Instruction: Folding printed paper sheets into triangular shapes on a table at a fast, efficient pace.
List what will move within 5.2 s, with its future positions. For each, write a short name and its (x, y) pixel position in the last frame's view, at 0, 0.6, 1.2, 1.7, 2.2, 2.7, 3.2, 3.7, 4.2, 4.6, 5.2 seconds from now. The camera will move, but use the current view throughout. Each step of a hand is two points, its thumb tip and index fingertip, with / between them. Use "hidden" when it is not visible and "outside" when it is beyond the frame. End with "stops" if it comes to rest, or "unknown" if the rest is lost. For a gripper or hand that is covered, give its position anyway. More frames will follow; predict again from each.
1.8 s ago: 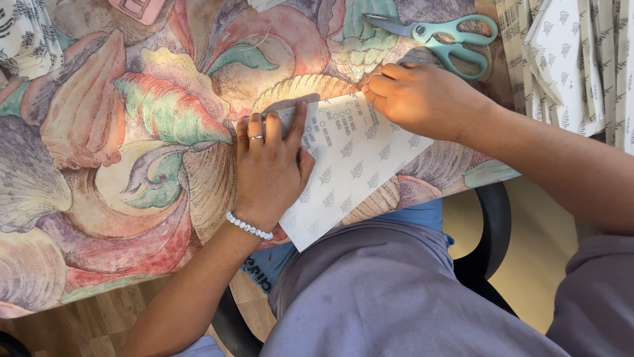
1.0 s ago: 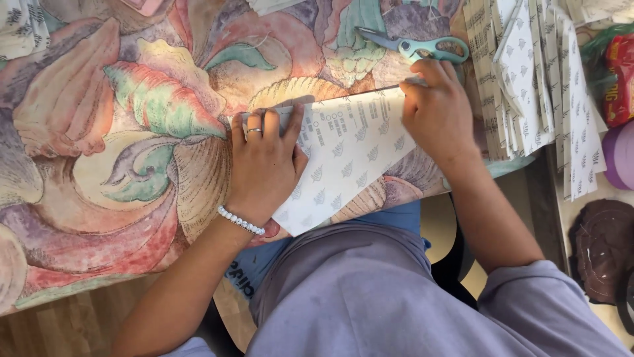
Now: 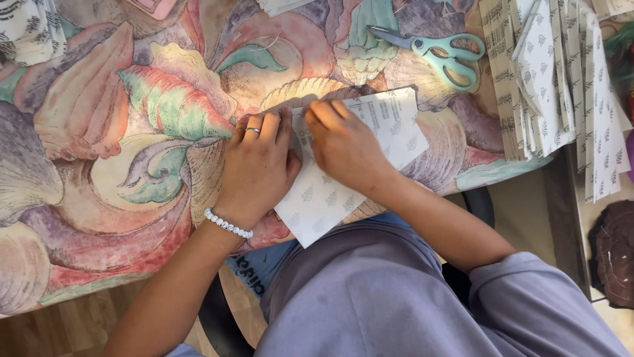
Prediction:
white printed paper sheet: (327, 174) (328, 154) (329, 153) (341, 153) (350, 77) (310, 102) (355, 147) (355, 140) (362, 122) (380, 145) (390, 146)
left hand: (291, 154)/(286, 112) (264, 151)/(257, 115) (252, 148)/(248, 125) (334, 132)/(330, 100) (294, 130)/(286, 132) (286, 169)/(281, 163) (283, 143)/(273, 123) (267, 141)/(270, 126) (267, 140)/(268, 136) (292, 181)/(298, 175) (301, 193)/(302, 190)
right hand: (322, 133)/(310, 118) (391, 118)/(385, 104) (388, 120)/(376, 105) (395, 114)/(386, 97) (369, 129)/(377, 101) (366, 132)/(368, 116) (360, 107)/(339, 86) (351, 101)/(333, 78) (330, 203)/(328, 192) (328, 215)/(317, 200) (328, 195)/(322, 192)

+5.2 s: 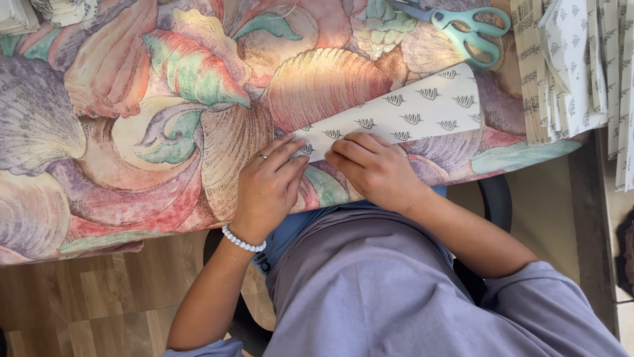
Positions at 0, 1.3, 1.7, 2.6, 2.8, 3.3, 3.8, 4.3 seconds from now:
white printed paper sheet: (401, 112) (385, 113) stops
left hand: (308, 159)/(310, 157) (311, 164)/(323, 157) (312, 167)/(323, 157) (314, 166)/(327, 158) (316, 160)/(327, 153) (308, 163)/(319, 153) (300, 173)/(330, 140) (314, 167)/(327, 154)
right hand: (335, 159)/(329, 157) (379, 144)/(376, 146) (402, 141)/(396, 142) (391, 142)/(388, 142) (379, 143)/(376, 144) (408, 140)/(403, 140) (388, 142)/(386, 145) (390, 143)/(385, 145)

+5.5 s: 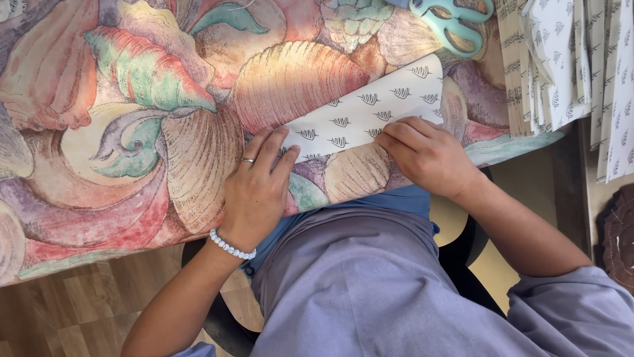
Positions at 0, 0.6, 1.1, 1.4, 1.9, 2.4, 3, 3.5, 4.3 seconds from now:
white printed paper sheet: (365, 112) (366, 112) (368, 108) (366, 104) (355, 112) (359, 110) (360, 109) (355, 127) (417, 170)
left hand: (289, 160)/(295, 147) (282, 167)/(293, 150) (292, 160)/(297, 150) (289, 162)/(293, 154) (303, 171)/(331, 141) (280, 172)/(299, 146) (292, 185)/(309, 144) (312, 141)/(301, 136) (312, 231)/(308, 215)
right hand: (388, 138)/(384, 141) (359, 148)/(357, 149) (333, 143)/(317, 127) (345, 124)/(326, 109) (393, 96)/(398, 90) (430, 126)/(411, 129) (402, 134)/(386, 138) (352, 133)/(352, 111) (337, 206)/(343, 189)

